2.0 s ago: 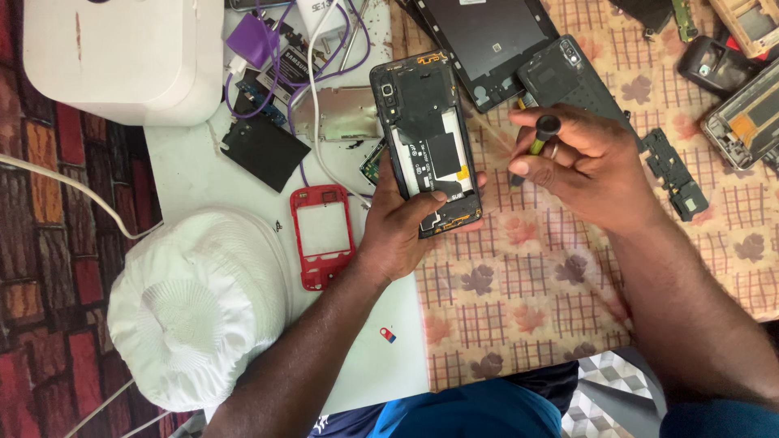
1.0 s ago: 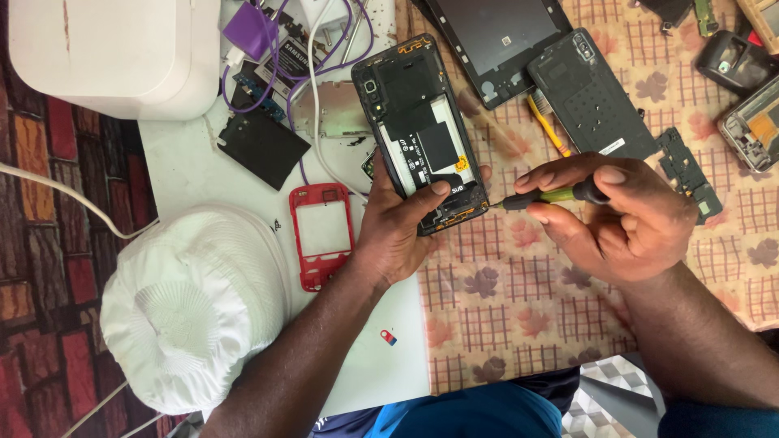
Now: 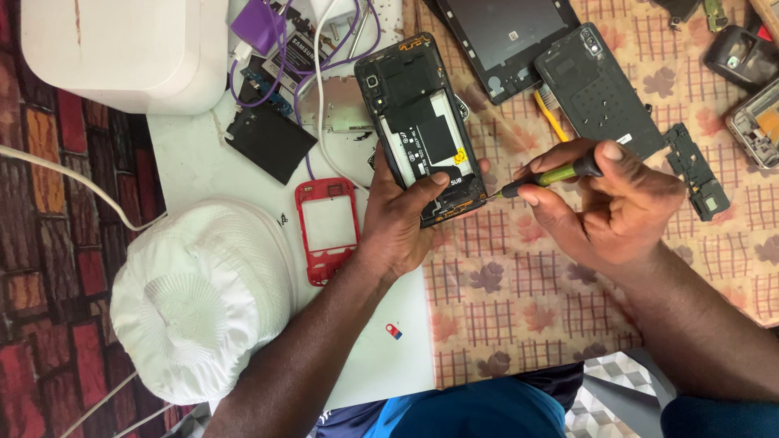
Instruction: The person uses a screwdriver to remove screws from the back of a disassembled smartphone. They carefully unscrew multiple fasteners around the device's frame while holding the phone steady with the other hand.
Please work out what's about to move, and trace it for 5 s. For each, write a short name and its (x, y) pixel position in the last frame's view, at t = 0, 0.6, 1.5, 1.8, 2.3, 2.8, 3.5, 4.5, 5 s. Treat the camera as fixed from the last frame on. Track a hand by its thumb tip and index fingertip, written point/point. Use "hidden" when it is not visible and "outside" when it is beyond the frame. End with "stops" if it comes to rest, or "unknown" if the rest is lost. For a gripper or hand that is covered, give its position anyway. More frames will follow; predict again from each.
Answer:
green and black screwdriver: (551, 176) (532, 203) (544, 185) (526, 194) stops
right hand: (530, 191)/(605, 139) (520, 219)/(560, 190) (509, 207)/(583, 149) (511, 219)/(555, 177) (512, 213)/(556, 156) (514, 219)/(563, 163) (521, 206)/(583, 159) (497, 227)/(570, 177) (511, 211)/(544, 158)

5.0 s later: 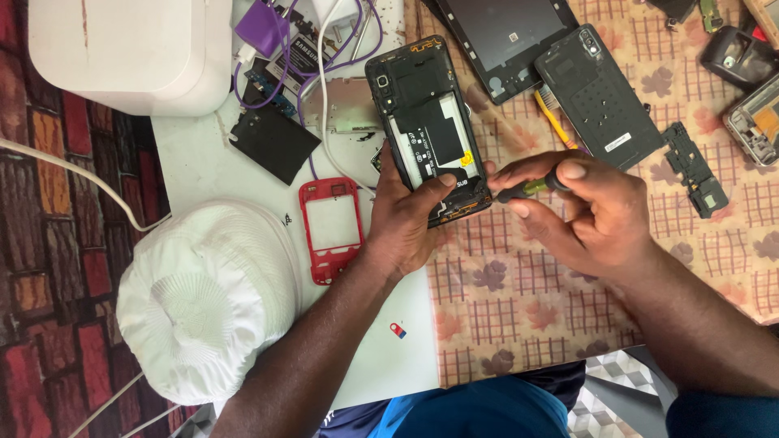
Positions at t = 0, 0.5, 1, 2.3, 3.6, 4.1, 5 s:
green and black screwdriver: (533, 187) (524, 193) (524, 192) (552, 180) (535, 193) (539, 193) (548, 190)
right hand: (515, 210)/(548, 156) (515, 210)/(544, 182) (523, 212)/(542, 175) (532, 196)/(594, 146) (507, 230)/(562, 187) (513, 234)/(575, 184) (529, 210)/(588, 168)

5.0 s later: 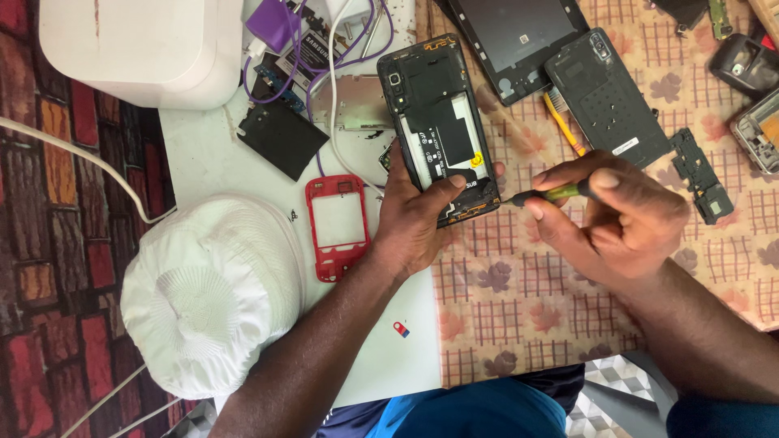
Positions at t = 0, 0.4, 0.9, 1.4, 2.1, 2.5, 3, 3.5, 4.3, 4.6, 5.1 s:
right hand: (536, 213)/(598, 172) (529, 221)/(581, 191) (532, 218)/(576, 178) (529, 219)/(572, 186) (531, 205)/(619, 153) (543, 206)/(584, 157) (545, 210)/(587, 155) (534, 222)/(592, 179) (520, 220)/(600, 173) (532, 210)/(590, 165) (524, 197)/(608, 153)

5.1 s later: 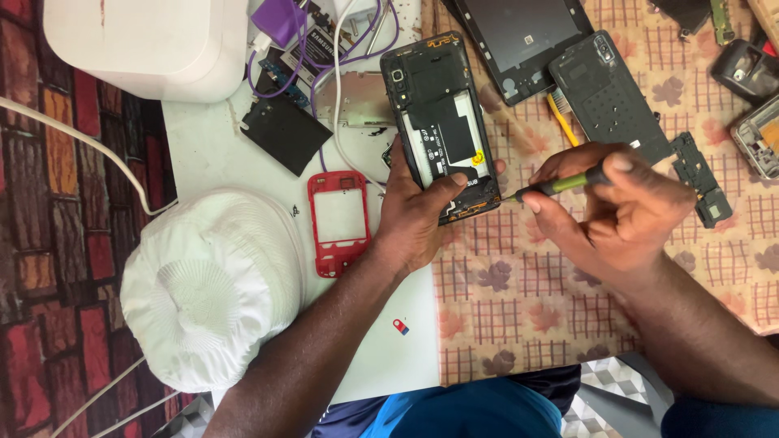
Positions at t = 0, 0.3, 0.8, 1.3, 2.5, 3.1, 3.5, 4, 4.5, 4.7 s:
green and black screwdriver: (562, 184) (548, 195) (549, 191) (553, 188) (542, 198) (540, 200) (549, 192) (540, 202) (538, 201) (545, 199)
right hand: (528, 197)/(616, 154) (521, 218)/(588, 178) (514, 224)/(593, 179) (524, 205)/(590, 156) (538, 212)/(562, 175) (536, 217)/(573, 187) (538, 210)/(575, 171) (527, 219)/(570, 191) (534, 218)/(569, 191) (516, 233)/(573, 184)

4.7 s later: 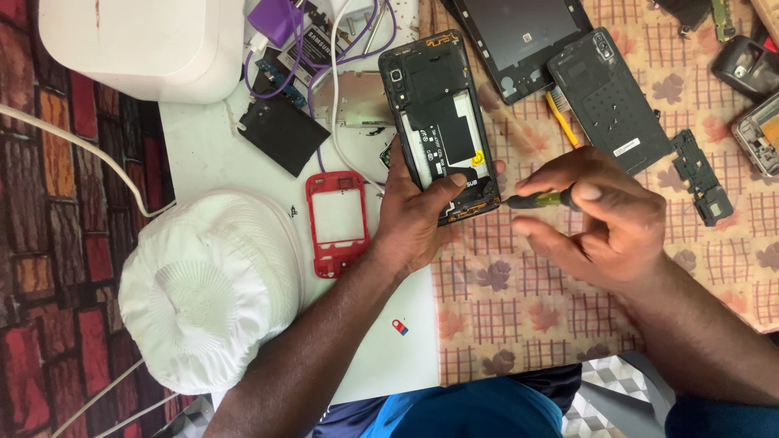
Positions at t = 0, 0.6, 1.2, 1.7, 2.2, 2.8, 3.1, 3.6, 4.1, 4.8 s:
opened black smartphone: (439, 125) (440, 125) (441, 127) (453, 135) stops
green and black screwdriver: (544, 200) (550, 196) (548, 201) (550, 209) (533, 206) (530, 211) (521, 210) (506, 206) stops
left hand: (462, 176)/(435, 119) (462, 178)/(435, 120) (464, 178)/(439, 118) (462, 180)/(451, 130) (460, 179)/(450, 128) (459, 179)/(446, 126) (459, 178)/(444, 129) (457, 183)/(432, 128) (461, 180)/(440, 126) (459, 180)/(440, 123)
right hand: (515, 234)/(573, 185) (521, 212)/(589, 175) (520, 219)/(587, 183) (523, 220)/(607, 192) (508, 220)/(580, 190) (505, 222)/(573, 204) (499, 221)/(559, 201) (490, 220)/(532, 197) (486, 216)/(536, 190) (498, 219)/(540, 189)

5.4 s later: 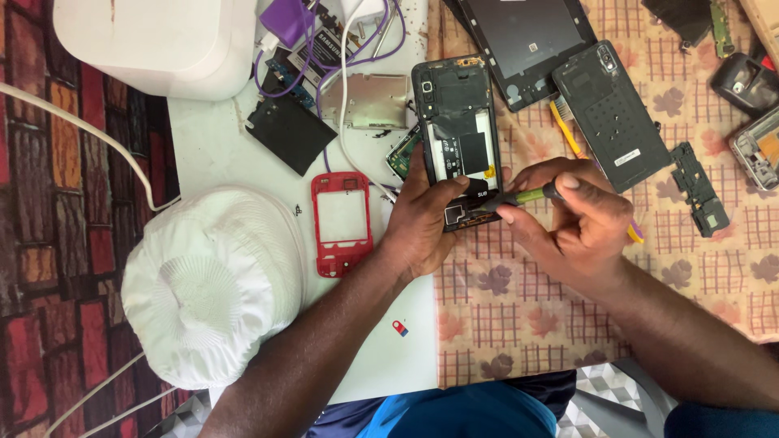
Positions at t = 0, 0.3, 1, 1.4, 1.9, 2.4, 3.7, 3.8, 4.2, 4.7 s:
green and black screwdriver: (522, 197) (515, 201) (507, 209) (514, 199) (508, 201) (509, 211) (515, 202) (522, 201) (527, 193) (511, 206)
right hand: (501, 207)/(570, 169) (491, 233)/(562, 189) (495, 225)/(536, 194) (492, 213)/(546, 181) (492, 216)/(533, 179) (502, 224)/(541, 195) (493, 237)/(550, 182) (501, 211)/(570, 181) (496, 222)/(575, 178) (496, 222)/(552, 197)

